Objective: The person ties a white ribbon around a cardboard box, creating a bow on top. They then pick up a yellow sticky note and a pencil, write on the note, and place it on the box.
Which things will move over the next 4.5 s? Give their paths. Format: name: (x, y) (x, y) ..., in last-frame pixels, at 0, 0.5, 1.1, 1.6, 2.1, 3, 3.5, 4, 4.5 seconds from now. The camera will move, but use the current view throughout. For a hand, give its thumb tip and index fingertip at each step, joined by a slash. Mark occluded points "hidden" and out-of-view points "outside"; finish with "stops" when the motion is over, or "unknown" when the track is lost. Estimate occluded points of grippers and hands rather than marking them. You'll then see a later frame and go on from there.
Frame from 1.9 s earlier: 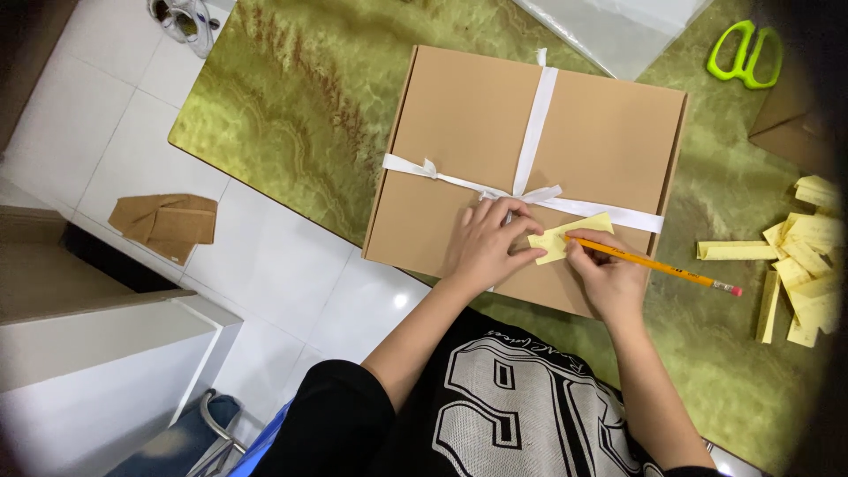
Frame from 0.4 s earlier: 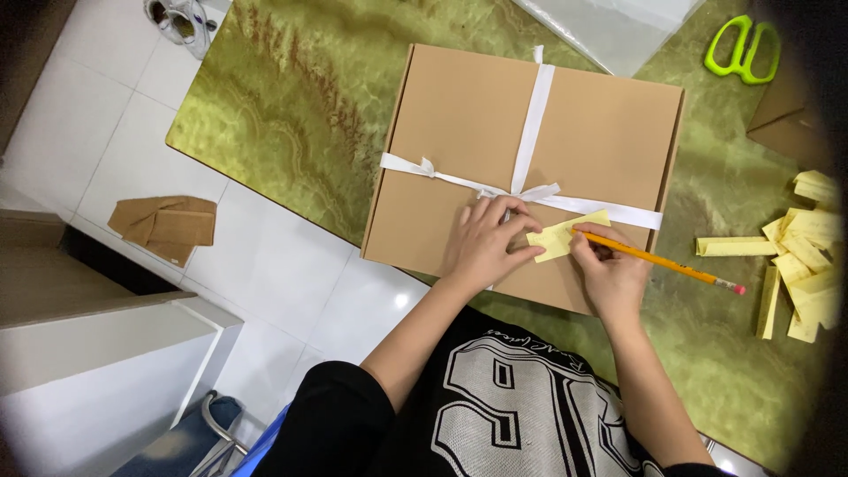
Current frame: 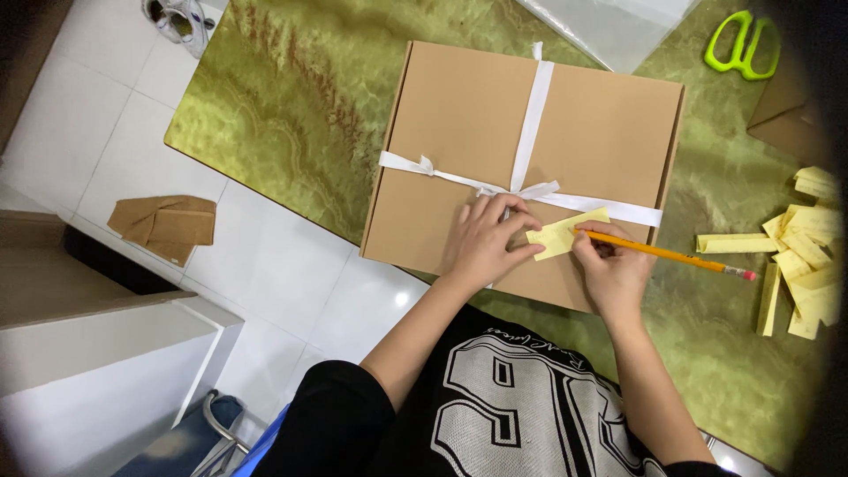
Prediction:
orange pencil with pink eraser: (666, 253) (661, 256) (670, 257) (673, 256) (680, 254) (690, 251) (694, 251) (697, 253) (682, 267)
left hand: (538, 248)/(534, 228) (538, 248)/(535, 228) (539, 249)/(534, 228) (540, 249)/(534, 230) (539, 249)/(534, 229) (539, 249)/(534, 228) (538, 249)/(533, 228) (538, 248)/(534, 229) (533, 229)/(532, 230)
right hand: (580, 234)/(579, 229) (580, 230)/(578, 225) (584, 231)/(583, 225) (591, 229)/(588, 223) (597, 229)/(595, 223) (605, 228)/(603, 221) (611, 225)/(608, 219) (613, 228)/(611, 218) (589, 240)/(587, 231)

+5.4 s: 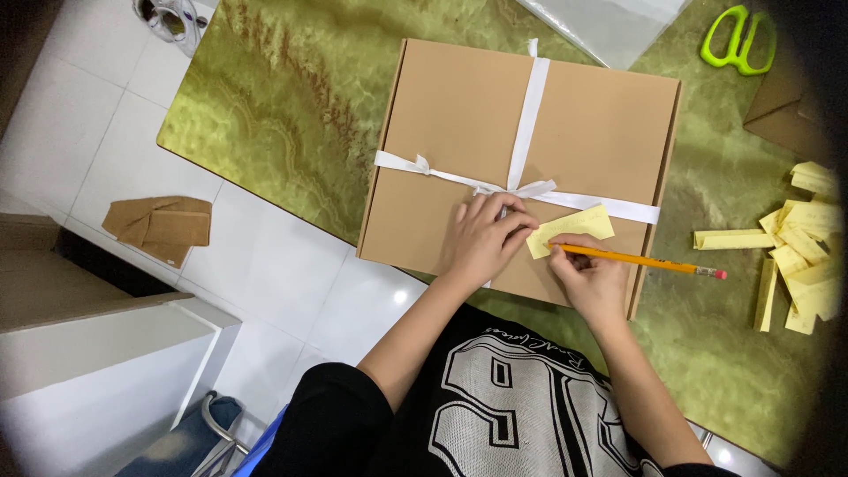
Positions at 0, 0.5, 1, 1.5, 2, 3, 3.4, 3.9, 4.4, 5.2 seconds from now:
orange pencil with pink eraser: (637, 260) (642, 252) (694, 269) (663, 262) (656, 264) (650, 258) (648, 257) (651, 255) (659, 257) (662, 254)
left hand: (529, 231)/(529, 227) (529, 230)/(530, 227) (524, 234)/(538, 232) (527, 231)/(536, 227) (530, 234)/(539, 227) stops
right hand: (556, 249)/(552, 244) (562, 248)/(556, 243) (604, 233)/(604, 223) (574, 244)/(571, 235) (570, 246)/(569, 237) (567, 247)/(564, 240) (566, 246)/(563, 240) (565, 248)/(564, 243) (575, 243)/(571, 236) (580, 242)/(577, 235)

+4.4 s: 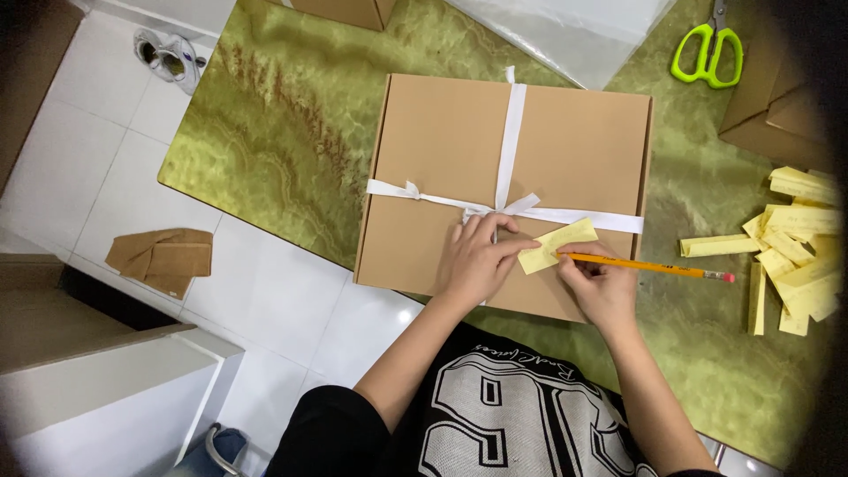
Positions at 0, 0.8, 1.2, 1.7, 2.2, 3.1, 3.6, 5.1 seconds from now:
orange pencil with pink eraser: (645, 266) (649, 263) (647, 262) (661, 260) (667, 261) (663, 262) (666, 265) (671, 263)
right hand: (564, 256)/(560, 250) (569, 255)/(565, 249) (565, 259)/(563, 254) (577, 252)/(575, 244) (581, 251)/(578, 244) (580, 251)/(576, 246) (582, 249)/(580, 242) (588, 248)/(587, 241)

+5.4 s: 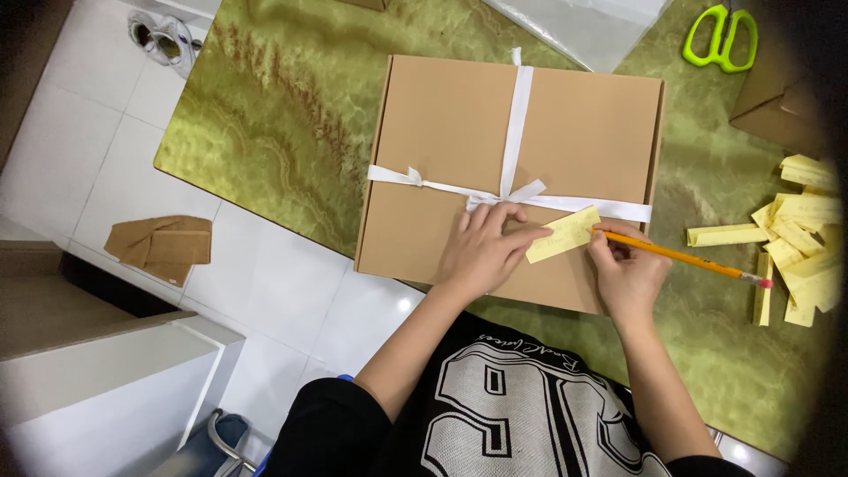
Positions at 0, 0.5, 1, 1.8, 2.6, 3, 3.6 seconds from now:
orange pencil with pink eraser: (682, 256) (685, 257) (778, 222) (750, 290) (737, 278) stops
yellow sticky note: (563, 235) (563, 235) (567, 235) (576, 242) (589, 149) (559, 154) (524, 161)
left hand: (524, 246)/(539, 237) (527, 247)/(542, 237) (546, 250)/(544, 225) (554, 235)/(562, 228) (500, 147)/(503, 128) (504, 158)/(496, 123) (479, 165)/(477, 140)
right hand: (598, 234)/(596, 230) (603, 235)/(601, 230) (719, 265)/(697, 278) (718, 304)/(745, 293) (627, 158)/(638, 152) (593, 160)/(603, 154) (560, 156)/(564, 157)

